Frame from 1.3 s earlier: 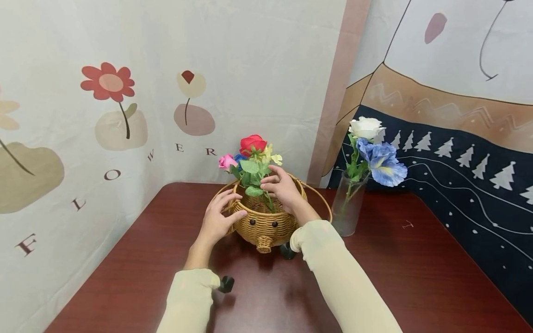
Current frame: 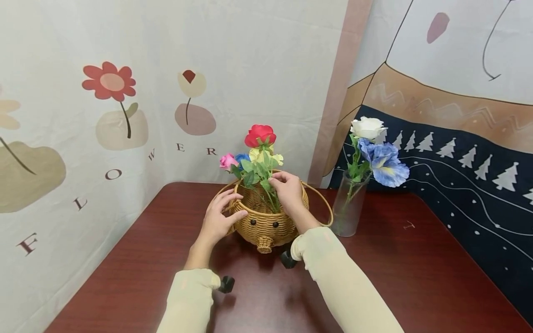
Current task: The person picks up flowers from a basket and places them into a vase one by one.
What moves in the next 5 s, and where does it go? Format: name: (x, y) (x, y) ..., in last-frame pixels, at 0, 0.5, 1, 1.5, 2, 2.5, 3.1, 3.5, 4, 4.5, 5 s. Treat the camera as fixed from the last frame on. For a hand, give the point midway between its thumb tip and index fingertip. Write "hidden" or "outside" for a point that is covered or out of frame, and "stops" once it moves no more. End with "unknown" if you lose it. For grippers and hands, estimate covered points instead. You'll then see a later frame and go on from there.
red rose: (261, 137) (293, 124) (311, 111) (359, 76) (365, 65) (381, 57) (373, 91) (375, 106) (365, 114) (335, 126) (336, 125)
right hand: (261, 178) (277, 171) (290, 161) (323, 135) (341, 124) (352, 118) (349, 140) (348, 152) (346, 161) (344, 166) (339, 165)

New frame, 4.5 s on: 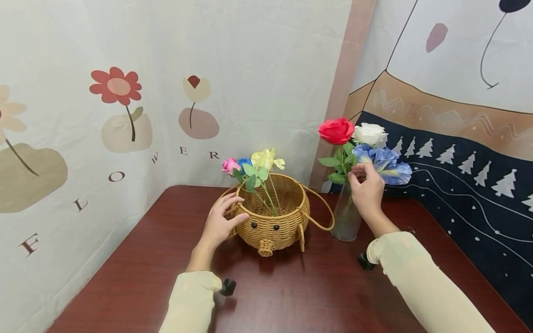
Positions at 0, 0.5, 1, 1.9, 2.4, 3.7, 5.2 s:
red rose: (336, 131) (337, 130) (337, 128) (370, 133) (376, 139) stops
right hand: (346, 170) (340, 170) (341, 169) (348, 170) (344, 177) (281, 170) (267, 182)

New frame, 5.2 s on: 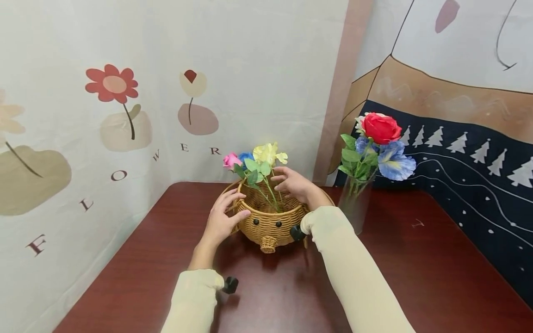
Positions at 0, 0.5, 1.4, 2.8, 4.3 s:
yellow iris flower: (267, 154) (270, 155) (272, 147) (302, 134) (353, 90)
right hand: (268, 178) (269, 171) (271, 167) (284, 163) (331, 129)

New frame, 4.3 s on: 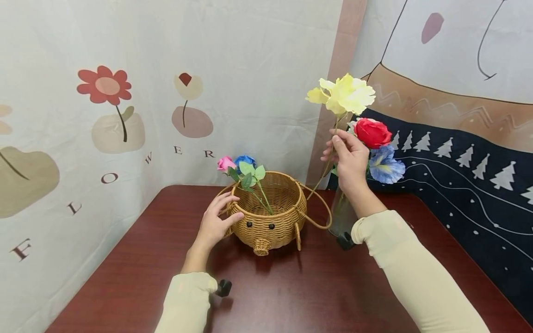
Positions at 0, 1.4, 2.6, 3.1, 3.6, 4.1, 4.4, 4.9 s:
yellow iris flower: (346, 95) (364, 77) (366, 120) (366, 126) (368, 136) (366, 140) (358, 137) (348, 140)
right hand: (324, 133) (352, 116) (352, 155) (352, 158) (354, 162) (351, 165) (345, 162) (337, 164)

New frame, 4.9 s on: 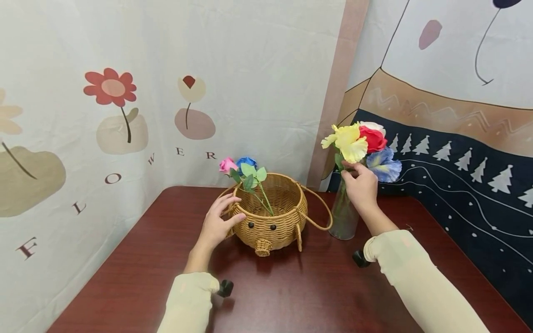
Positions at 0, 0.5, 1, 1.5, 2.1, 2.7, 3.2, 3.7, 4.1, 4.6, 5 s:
yellow iris flower: (348, 142) (347, 151) stops
right hand: (337, 166) (338, 178) (333, 191) (319, 195) (296, 186) (273, 175) (261, 171) (257, 178) (254, 184) (256, 181) (259, 178)

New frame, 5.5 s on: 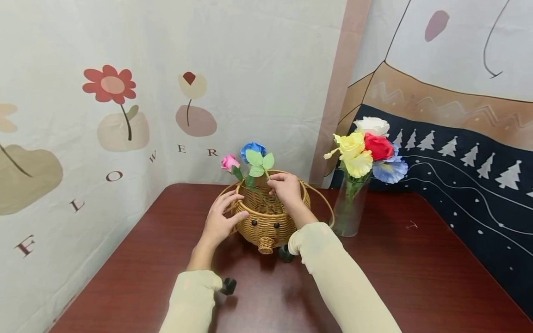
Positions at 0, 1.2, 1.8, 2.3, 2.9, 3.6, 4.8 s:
blue rose: (253, 152) (271, 126) (297, 114) (331, 98) (348, 82) (374, 70) (361, 93)
right hand: (261, 180) (272, 175) (289, 168) (315, 156) (339, 140) (358, 130) (355, 146)

